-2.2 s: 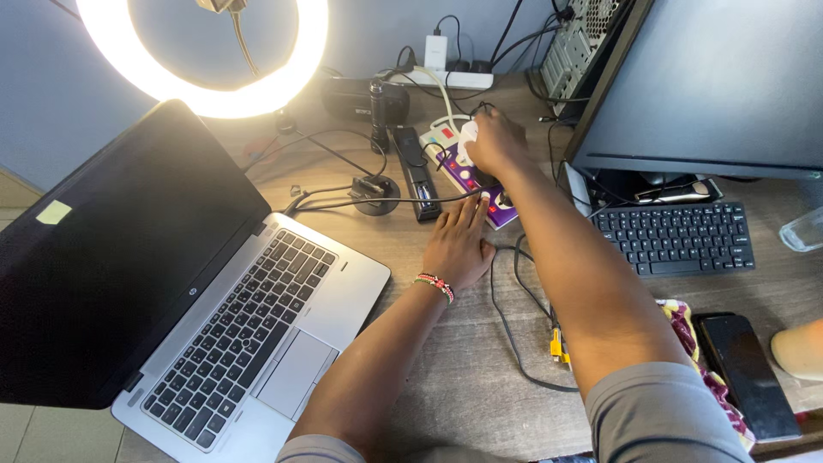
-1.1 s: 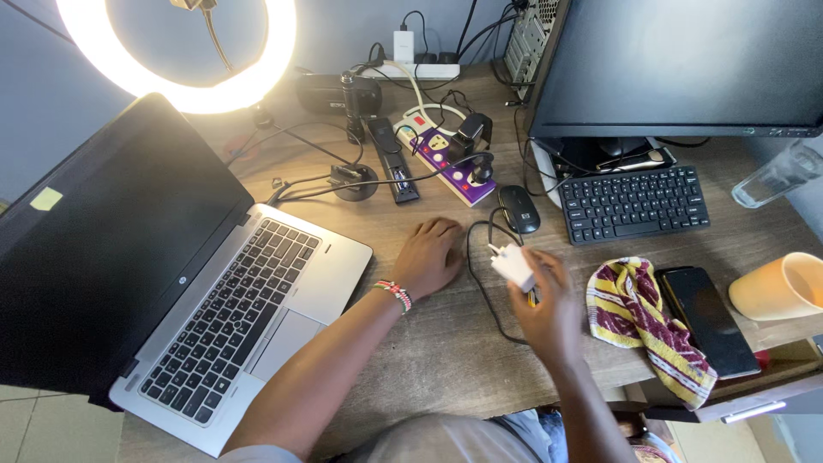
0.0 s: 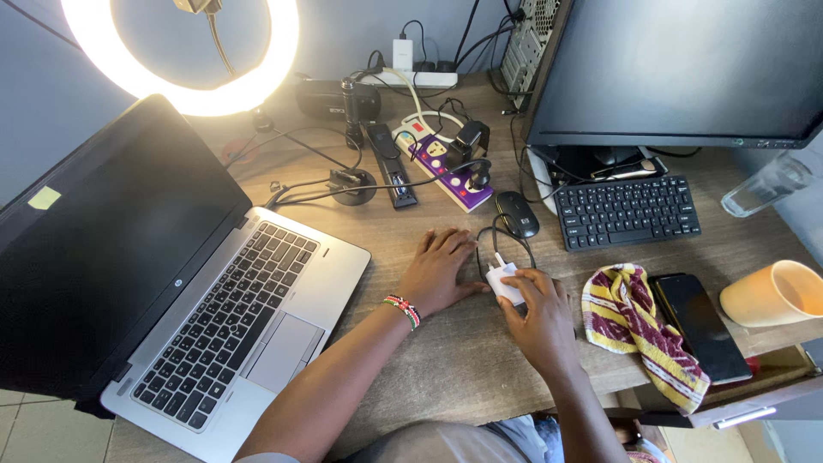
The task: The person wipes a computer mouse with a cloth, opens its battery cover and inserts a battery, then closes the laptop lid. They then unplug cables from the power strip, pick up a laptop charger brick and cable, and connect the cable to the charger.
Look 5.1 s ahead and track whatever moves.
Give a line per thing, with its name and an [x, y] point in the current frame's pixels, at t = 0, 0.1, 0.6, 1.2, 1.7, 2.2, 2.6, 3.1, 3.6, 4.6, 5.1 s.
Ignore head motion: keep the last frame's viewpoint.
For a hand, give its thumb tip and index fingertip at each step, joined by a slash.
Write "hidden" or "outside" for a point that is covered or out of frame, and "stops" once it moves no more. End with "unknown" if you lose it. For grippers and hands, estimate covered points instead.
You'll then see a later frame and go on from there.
black plug-in charger: [459, 150] [459, 150] [459, 150] [459, 153] [461, 147] [422, 124] [488, 212] [446, 264] [397, 267] [423, 305] [434, 319]
black smart wristband: [475, 134] [475, 134] [475, 134] [471, 127] [478, 123] [452, 99] [522, 203] [484, 260] [524, 267] [453, 276] [455, 268]
left hand: [487, 290]/[473, 241] [486, 288]/[474, 240] [475, 235]/[459, 204] [472, 210]/[450, 176] [470, 213]/[450, 176] [471, 211]/[451, 175] [458, 226]/[455, 207] [439, 263]/[461, 270] [398, 271]/[409, 266] [451, 322]/[419, 284] [445, 348]/[428, 280]
right hand: [502, 301]/[505, 278] [506, 299]/[510, 279] [507, 175]/[502, 170] [455, 153]/[466, 147] [468, 124]/[472, 131] [442, 106]/[438, 105] [526, 226]/[524, 206] [468, 306]/[468, 282] [521, 300]/[517, 278] [484, 316]/[461, 293] [469, 295]/[462, 277]

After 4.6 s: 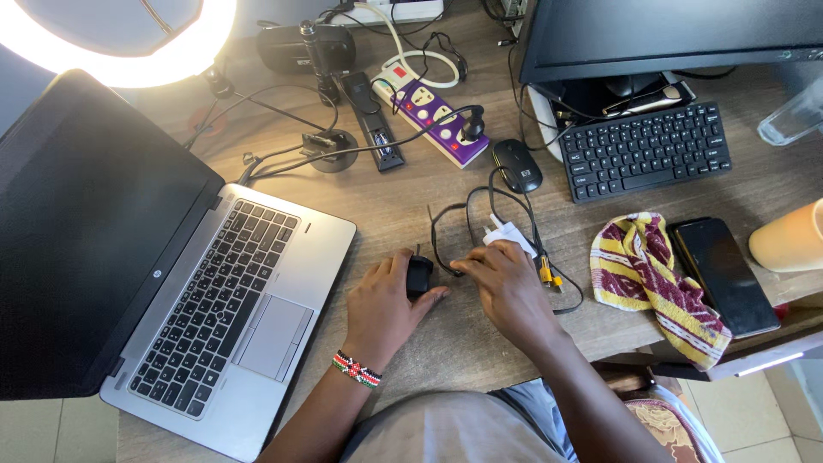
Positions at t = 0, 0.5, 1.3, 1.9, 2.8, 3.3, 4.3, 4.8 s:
black plug-in charger: [418, 274] [431, 287] [441, 280] stops
black smart wristband: [449, 240] [451, 231] [472, 241] stops
black remote control: [372, 121] [372, 121] [372, 121] [372, 121] [360, 117] [386, 158] [338, 238] [337, 232]
left hand: [447, 291]/[410, 254] [442, 318]/[420, 249] [441, 308]/[427, 258] [426, 314]/[411, 266] [395, 295]/[390, 292] [392, 296]/[385, 292] [334, 254]/[371, 235] [322, 250]/[362, 247]
right hand: [482, 282]/[456, 260] [464, 261]/[456, 243] [472, 278]/[472, 262] [475, 272]/[476, 233] [365, 166]/[379, 125] [403, 193]/[403, 147] [366, 312]/[374, 239] [387, 288]/[379, 265]

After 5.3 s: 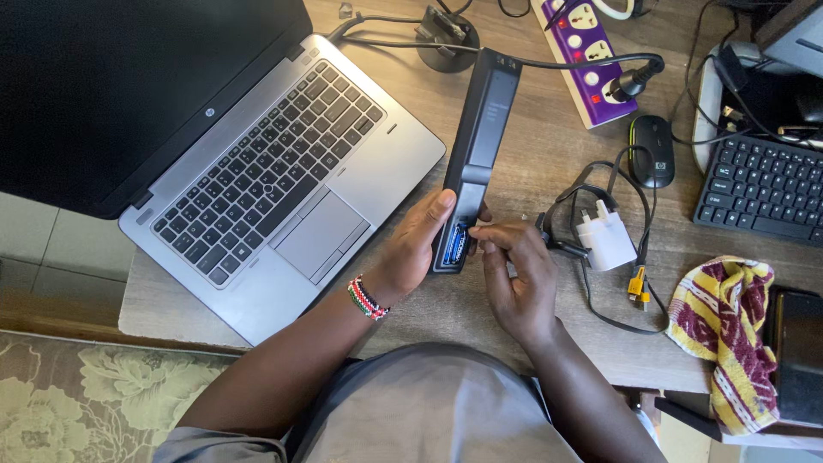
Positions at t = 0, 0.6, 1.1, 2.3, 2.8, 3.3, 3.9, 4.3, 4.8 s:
black remote control: [476, 161] [490, 168] [492, 173] [462, 169] [461, 176] [465, 173] stops
small blue battery: [459, 244] [463, 245] [466, 245] [540, 190] [553, 177] [553, 172] stops
left hand: [443, 193]/[481, 207] [465, 211]/[482, 185] [469, 210]/[484, 184] [448, 197]/[472, 183] [448, 196]/[473, 187] [451, 197]/[475, 190] [449, 197]/[474, 192] [447, 197]/[474, 192] [444, 195]/[471, 205]
right hand: [489, 242]/[482, 233] [488, 242]/[481, 233] [491, 244]/[486, 236] [545, 192]/[548, 179] [560, 163]/[554, 157] [574, 172]/[576, 161] [544, 177]/[545, 162] [550, 175]/[561, 148] [463, 257]/[466, 232]

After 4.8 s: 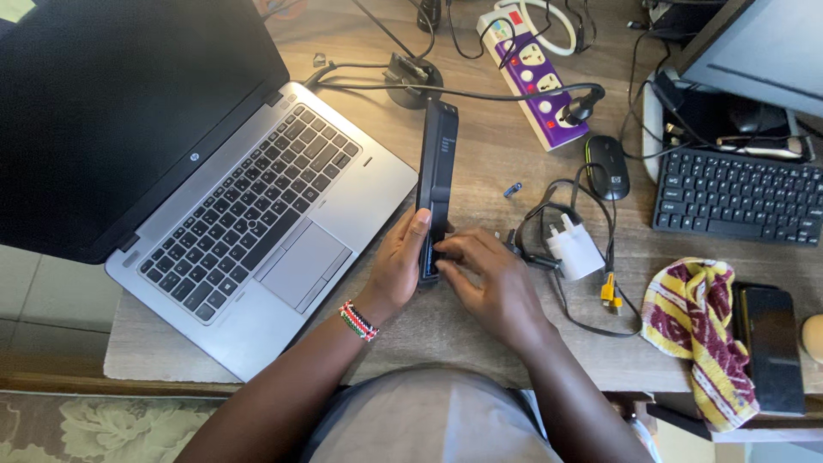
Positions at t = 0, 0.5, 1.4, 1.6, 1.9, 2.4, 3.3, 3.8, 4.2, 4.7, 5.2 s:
black remote control: [436, 189] [435, 189] [421, 187] [424, 182] [424, 189] [432, 185] [427, 175] [430, 179] [430, 180] [441, 179] [472, 205]
small blue battery: hidden hidden [433, 255] [435, 259] [465, 234] [517, 191] [508, 212] stops
left hand: [421, 215]/[446, 224] [418, 212]/[446, 227] [414, 209]/[442, 220] [420, 211]/[442, 220] [421, 211]/[443, 217] [430, 216]/[444, 210] [429, 211]/[446, 205] [433, 216]/[447, 209] [433, 216]/[447, 205] [444, 214]/[451, 210] [473, 223]/[450, 186]
right hand: [442, 270]/[443, 247] [435, 279]/[431, 257] [439, 274]/[435, 243] [435, 278]/[436, 241] [476, 242]/[475, 227] [530, 202]/[524, 186] [510, 215]/[511, 202] [506, 215]/[509, 199] [506, 219]/[505, 203] stops

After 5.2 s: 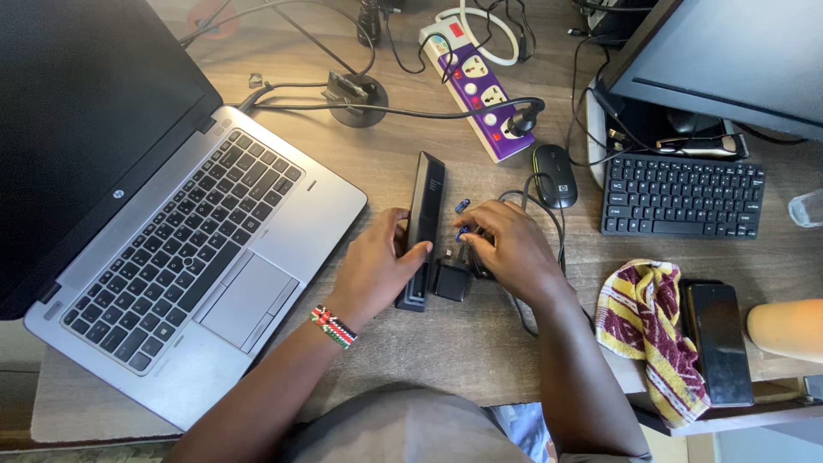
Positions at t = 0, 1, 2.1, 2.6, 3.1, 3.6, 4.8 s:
small blue battery: [462, 206] [455, 191] [459, 219] [455, 225] [467, 228] stops
HP laptop: [132, 206] [132, 206] [132, 206] [132, 206] [132, 206] [132, 206] [161, 218]
left hand: [429, 245]/[405, 208] [430, 256]/[416, 209] [431, 257]/[417, 211] [431, 258]/[421, 213] [425, 267]/[427, 212] [363, 337]/[381, 274] outside
right hand: [461, 239]/[460, 225] [467, 208]/[463, 194] [455, 220]/[455, 203] [448, 225]/[454, 208] [418, 285]/[414, 269] [381, 338]/[377, 327] [339, 330]/[325, 264]

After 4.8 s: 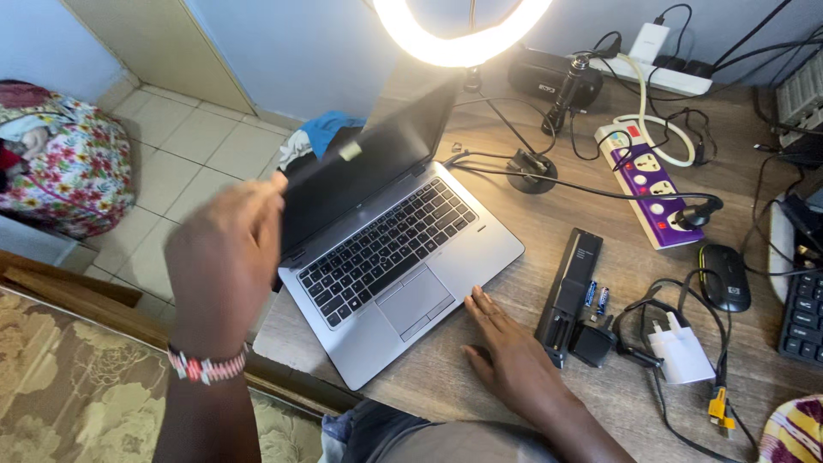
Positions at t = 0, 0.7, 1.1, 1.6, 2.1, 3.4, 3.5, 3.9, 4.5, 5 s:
HP laptop: [370, 225] [408, 253] [408, 252] [410, 259] stops
black laptop charging cable: [465, 154] [465, 154] [465, 154] [467, 150] [482, 146] [428, 102] [408, 104] [278, 124] [338, 229] [454, 260]
left hand: [273, 199]/[268, 184] [412, 347]/[409, 335] [419, 344]/[418, 319] [445, 166]/[442, 168] [462, 147]/[458, 146] [414, 116]/[409, 114] [391, 123]/[385, 120] [273, 158]/[277, 153] [371, 290]/[361, 284] [397, 275]/[356, 201]
right hand: [466, 352]/[468, 292] [500, 304]/[496, 291] [486, 259]/[499, 218] [424, 297]/[428, 250] [428, 293]/[433, 247] [420, 309]/[426, 264] [422, 309]/[426, 262] [425, 306]/[427, 258] [415, 290]/[415, 246] [465, 251]/[453, 262]

